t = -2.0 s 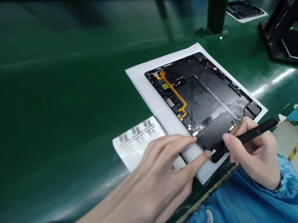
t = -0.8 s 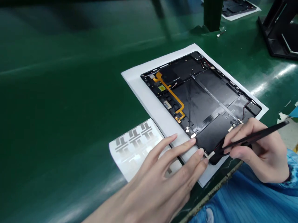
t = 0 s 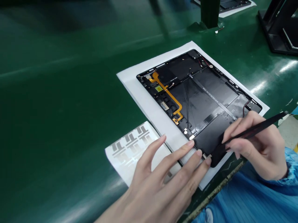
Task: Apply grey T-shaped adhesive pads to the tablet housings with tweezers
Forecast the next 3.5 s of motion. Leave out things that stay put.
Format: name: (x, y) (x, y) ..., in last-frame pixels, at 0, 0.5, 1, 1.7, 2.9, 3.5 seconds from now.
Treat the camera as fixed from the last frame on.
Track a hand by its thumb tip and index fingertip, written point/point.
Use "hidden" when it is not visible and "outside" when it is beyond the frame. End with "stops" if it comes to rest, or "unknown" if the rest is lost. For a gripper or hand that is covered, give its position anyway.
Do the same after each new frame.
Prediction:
black tweezers: (249, 133) (252, 127) (262, 120) (250, 119) (255, 121) (239, 117)
black tablet housing on white liner: (199, 102) (199, 102) (199, 102) (193, 110) outside hidden
left hand: (186, 182)/(207, 167) (189, 178)/(210, 161) (190, 171)/(212, 160) (146, 64)/(137, 69) unknown
right hand: (224, 145)/(229, 147) (227, 133)/(233, 140) (238, 124)/(239, 133) (239, 115)/(236, 126) (245, 115)/(238, 126) (224, 112)/(233, 127)

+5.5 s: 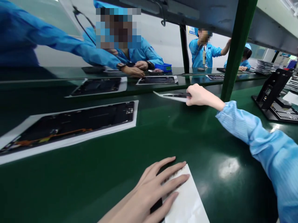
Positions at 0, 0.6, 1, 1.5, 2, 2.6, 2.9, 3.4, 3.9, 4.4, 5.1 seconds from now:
black tweezers: (181, 96) (280, 183) (256, 170) (194, 180) (193, 173) (194, 168) (194, 168) (193, 170) (191, 171) stops
black tablet housing on white liner: (176, 96) (228, 160) (231, 174) stops
left hand: (170, 188)/(189, 173) (176, 212)/(195, 185) outside/(201, 186) outside/(195, 174) outside/(194, 176) outside/(193, 178) outside/(193, 175) outside/(193, 175) outside/(193, 175) outside/(193, 174) outside/(191, 177)
right hand: (186, 100)/(193, 104) (285, 180)/(278, 188) (238, 165)/(246, 194) (172, 201)/(186, 195) (179, 187)/(188, 190) (183, 179)/(189, 182) (184, 179)/(189, 184) (183, 181)/(190, 181) (184, 182)/(188, 185) (182, 178)/(188, 181) (179, 177)/(187, 180)

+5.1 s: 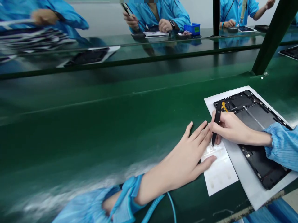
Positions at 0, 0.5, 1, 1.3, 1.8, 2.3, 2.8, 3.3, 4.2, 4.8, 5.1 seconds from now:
black tweezers: (216, 123) (215, 123) (297, 158) outside outside outside (295, 170) (291, 167) outside outside (292, 161)
left hand: (217, 159)/(215, 130) (215, 158)/(215, 132) (220, 166)/(232, 157) (247, 184)/(253, 182) (244, 183)/(251, 182) (243, 185)/(253, 180) (243, 186)/(253, 179) (242, 185)/(253, 179) (238, 177)/(252, 173) (234, 177)/(251, 176) (241, 186)/(249, 180)
right hand: (207, 126)/(214, 129) (202, 127)/(211, 131) (270, 153)/(279, 162) (273, 158)/(284, 176) (272, 161)/(284, 180) (270, 164)/(283, 181) (265, 166)/(276, 175) (264, 162)/(277, 175) (266, 168)/(278, 184) (271, 171)/(278, 178) (272, 162)/(274, 169)

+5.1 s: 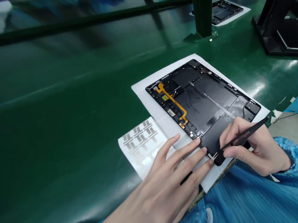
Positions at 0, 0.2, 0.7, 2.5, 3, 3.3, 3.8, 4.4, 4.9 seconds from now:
black tweezers: (243, 136) (241, 135) (254, 125) hidden hidden hidden (189, 86) (138, 55) (137, 50)
left hand: (199, 181)/(211, 167) (200, 178)/(211, 166) (197, 176)/(214, 160) outside outside (75, 104)/(66, 96) (90, 102)/(82, 93) (80, 104)/(66, 91) (80, 100)/(65, 87)
right hand: (220, 149)/(227, 152) (218, 148)/(226, 152) (227, 136)/(237, 139) unknown

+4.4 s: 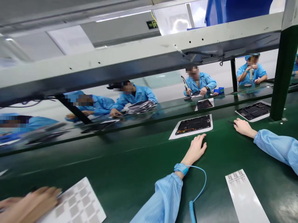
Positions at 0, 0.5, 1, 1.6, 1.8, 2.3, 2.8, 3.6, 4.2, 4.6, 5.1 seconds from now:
black tweezers: (233, 123) (233, 121) (232, 121) (233, 118) (231, 118) hidden hidden hidden hidden (244, 132) outside
black tablet housing on white liner: (255, 111) (255, 111) (255, 111) (255, 111) (255, 111) (241, 113) (241, 112) (239, 111) (237, 111) (235, 131) (279, 172)
left hand: (209, 142)/(207, 136) (209, 140)/(207, 134) (208, 140)/(206, 134) (209, 140)/(207, 135) (220, 152)/(220, 149) (247, 212)/(251, 194) (241, 201)/(248, 190) (243, 202)/(249, 188) (240, 192)/(247, 178) (239, 184)/(248, 176) (248, 196)/(249, 177)
right hand: (233, 125)/(234, 122) (234, 125)/(236, 122) (233, 125)/(235, 122) (233, 122)/(234, 118) (232, 121)/(233, 117) (227, 118)/(229, 115) (226, 117)/(229, 115) unknown

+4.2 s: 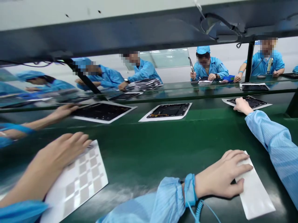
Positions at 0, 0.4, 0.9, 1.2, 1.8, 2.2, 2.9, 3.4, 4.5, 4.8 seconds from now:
black tweezers: hidden (257, 125) outside (277, 159) (250, 161) (253, 164) (249, 160) (248, 160) outside outside
black tablet housing on white liner: (248, 102) (246, 123) (289, 171) stops
left hand: (243, 184)/(252, 171) (244, 176)/(253, 169) (254, 190)/(256, 171) (263, 206)/(253, 160) (265, 205)/(251, 156) (263, 206)/(252, 156) (263, 206)/(250, 159) (263, 203)/(250, 162) outside outside
right hand: (233, 108)/(235, 105) (270, 130)/(268, 129) outside (261, 152)/(274, 181) (244, 169)/(248, 173) (246, 170)/(250, 179) (244, 166)/(246, 171) (240, 166)/(246, 172) outside outside

